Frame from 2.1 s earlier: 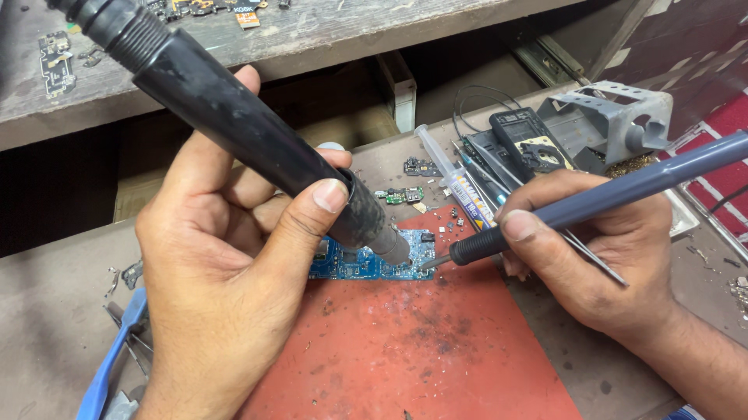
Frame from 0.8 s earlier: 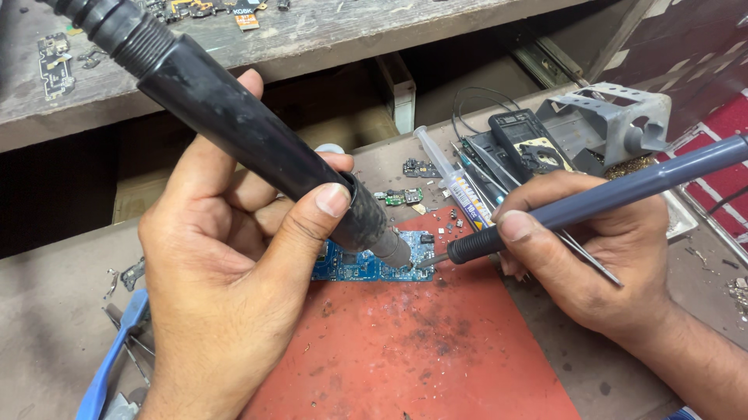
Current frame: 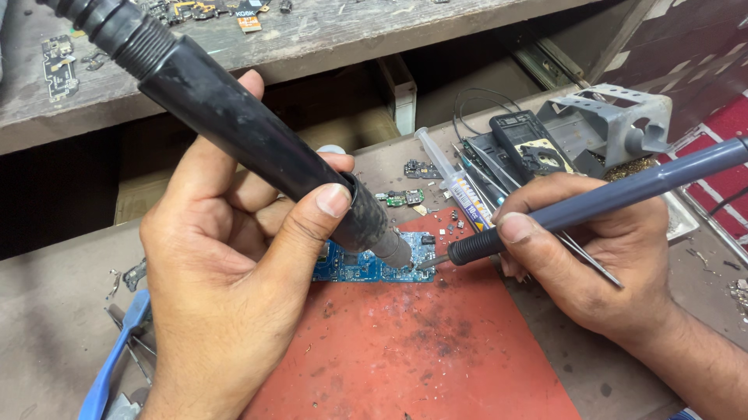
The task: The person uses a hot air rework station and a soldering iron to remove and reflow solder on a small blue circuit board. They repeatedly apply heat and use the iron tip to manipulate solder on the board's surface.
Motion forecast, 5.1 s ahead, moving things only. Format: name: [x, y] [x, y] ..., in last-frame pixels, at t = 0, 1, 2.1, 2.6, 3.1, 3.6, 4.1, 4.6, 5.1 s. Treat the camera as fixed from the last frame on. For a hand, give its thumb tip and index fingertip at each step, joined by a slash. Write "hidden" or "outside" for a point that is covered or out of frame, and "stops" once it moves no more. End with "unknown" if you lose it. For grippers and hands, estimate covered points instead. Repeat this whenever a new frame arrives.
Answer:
black hot air gun: [257, 138] [260, 140] [258, 139] [242, 132] stops
left hand: [332, 192]/[254, 82] [334, 194]/[256, 83] [334, 194]/[256, 83] [319, 182]/[235, 78] [326, 187]/[240, 80] stops

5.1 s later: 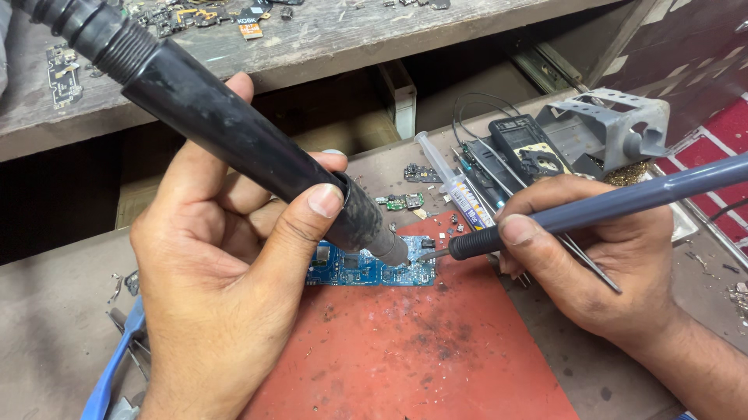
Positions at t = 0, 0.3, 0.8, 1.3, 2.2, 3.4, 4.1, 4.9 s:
black hot air gun: [247, 139] [248, 140] [249, 139] [247, 139] [248, 140] [248, 141] [250, 143] [261, 148]
left hand: [327, 193]/[243, 85] [327, 193]/[243, 85] [327, 193]/[244, 88] [327, 193]/[243, 85] [327, 194]/[247, 86] [327, 194]/[243, 86] [328, 197]/[247, 89] [336, 199]/[255, 94]
right hand: [516, 220]/[505, 226] [522, 220]/[509, 224] [520, 222]/[509, 229] [527, 216]/[516, 219] [512, 227]/[501, 234] [511, 237]/[503, 239] [515, 234]/[507, 239] [518, 228]/[511, 233]

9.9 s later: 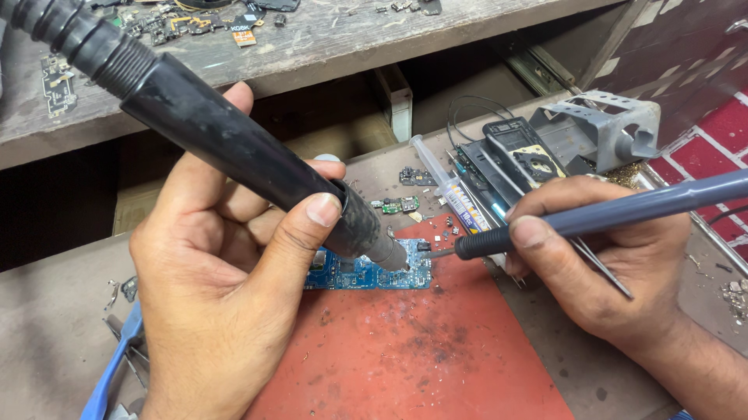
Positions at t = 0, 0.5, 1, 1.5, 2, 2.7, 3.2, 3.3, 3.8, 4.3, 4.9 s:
black hot air gun: [245, 148] [236, 143] [234, 144] [230, 141] [231, 142] [232, 144] [225, 139] [224, 139] [224, 138] [227, 139] [231, 142]
blue-gray soldering iron: [607, 213] [598, 208] [593, 210] [586, 213] stops
metal tweezers: [575, 240] [561, 234] [555, 237] [549, 240] stops
left hand: [323, 201]/[246, 96] [317, 194]/[235, 92] [315, 194]/[234, 92] [313, 194]/[230, 90] [316, 193]/[229, 89] [313, 195]/[231, 92] [308, 191]/[220, 87] [308, 191]/[220, 87] [308, 192]/[220, 86] [311, 191]/[224, 90] [311, 191]/[227, 90]
right hand: [526, 220]/[517, 223] [514, 220]/[506, 217] [507, 225]/[499, 224] [499, 231]/[492, 230] stops

